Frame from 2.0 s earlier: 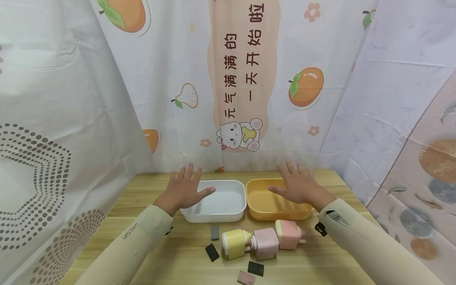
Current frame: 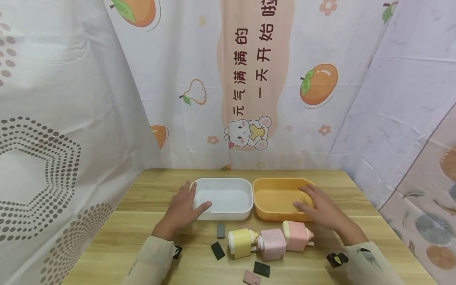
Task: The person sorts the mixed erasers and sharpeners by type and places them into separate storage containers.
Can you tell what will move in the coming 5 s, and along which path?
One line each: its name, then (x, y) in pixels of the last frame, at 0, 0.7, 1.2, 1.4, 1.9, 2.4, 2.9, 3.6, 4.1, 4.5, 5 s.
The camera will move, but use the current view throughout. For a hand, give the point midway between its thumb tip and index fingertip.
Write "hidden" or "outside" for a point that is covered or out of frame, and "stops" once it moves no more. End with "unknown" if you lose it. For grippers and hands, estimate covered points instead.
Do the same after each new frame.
yellow pencil sharpener: (242, 242) (242, 242) (242, 242) (242, 242) (242, 242) (241, 242) (242, 241) (239, 238) (242, 232) (248, 224) (250, 214)
left hand: (200, 194) (215, 207) (233, 216) (239, 224) (244, 236) (243, 244) (243, 244) (240, 241) (243, 233) (246, 226) (248, 218)

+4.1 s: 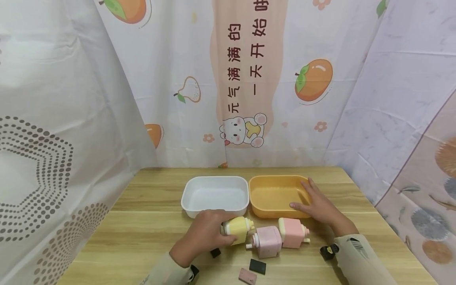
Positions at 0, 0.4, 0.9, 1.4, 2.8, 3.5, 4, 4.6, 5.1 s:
yellow pencil sharpener: (237, 230) (243, 222) (245, 212) (249, 205) (264, 187) (270, 184) (271, 184) stops
left hand: (238, 231) (240, 224) (243, 216) (246, 207) (260, 188) (267, 186) stops

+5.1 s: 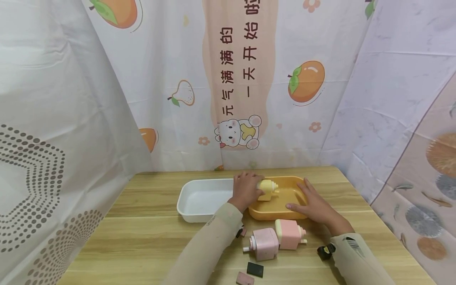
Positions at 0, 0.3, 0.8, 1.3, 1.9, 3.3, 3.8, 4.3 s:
left hand: (264, 186) (263, 187) (262, 186) (261, 182) (258, 186) (257, 207) (266, 228) (270, 244)

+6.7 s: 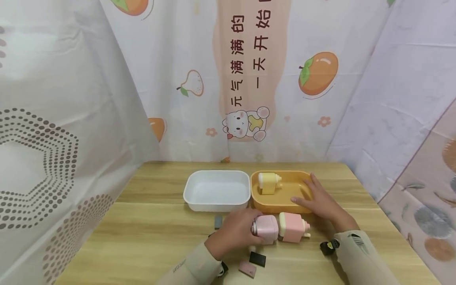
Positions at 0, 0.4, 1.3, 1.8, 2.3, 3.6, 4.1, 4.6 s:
pale lilac pencil sharpener: (266, 228) (266, 228) (264, 224) (266, 215) (267, 204) (270, 186) (273, 185) (274, 186)
left hand: (263, 234) (262, 235) (263, 229) (263, 219) (265, 208) (267, 189) (270, 187) (271, 188)

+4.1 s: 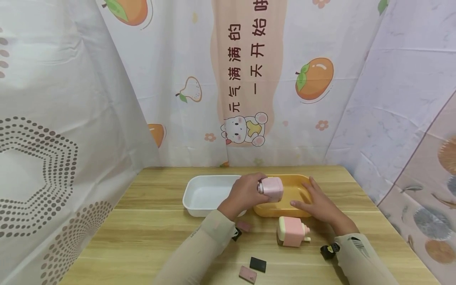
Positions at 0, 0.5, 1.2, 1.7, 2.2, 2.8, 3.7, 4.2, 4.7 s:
left hand: (269, 191) (270, 192) (272, 197) (271, 198) (271, 200) (271, 200) (269, 200) (267, 199) (269, 203)

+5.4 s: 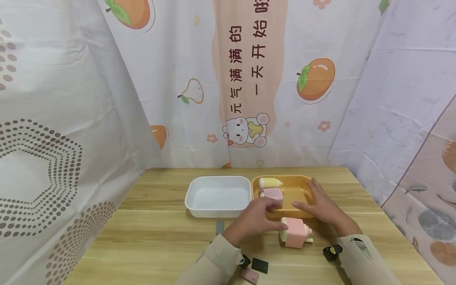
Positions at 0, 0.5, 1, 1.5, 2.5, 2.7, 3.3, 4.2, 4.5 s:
pink and cream pencil sharpener: (294, 232) (294, 232) (295, 232) (294, 232) (294, 233) (293, 232) (293, 226) (294, 213) (295, 208)
left hand: (285, 218) (289, 225) (292, 232) (291, 234) (291, 235) (291, 233) (291, 226) (293, 215) (295, 208)

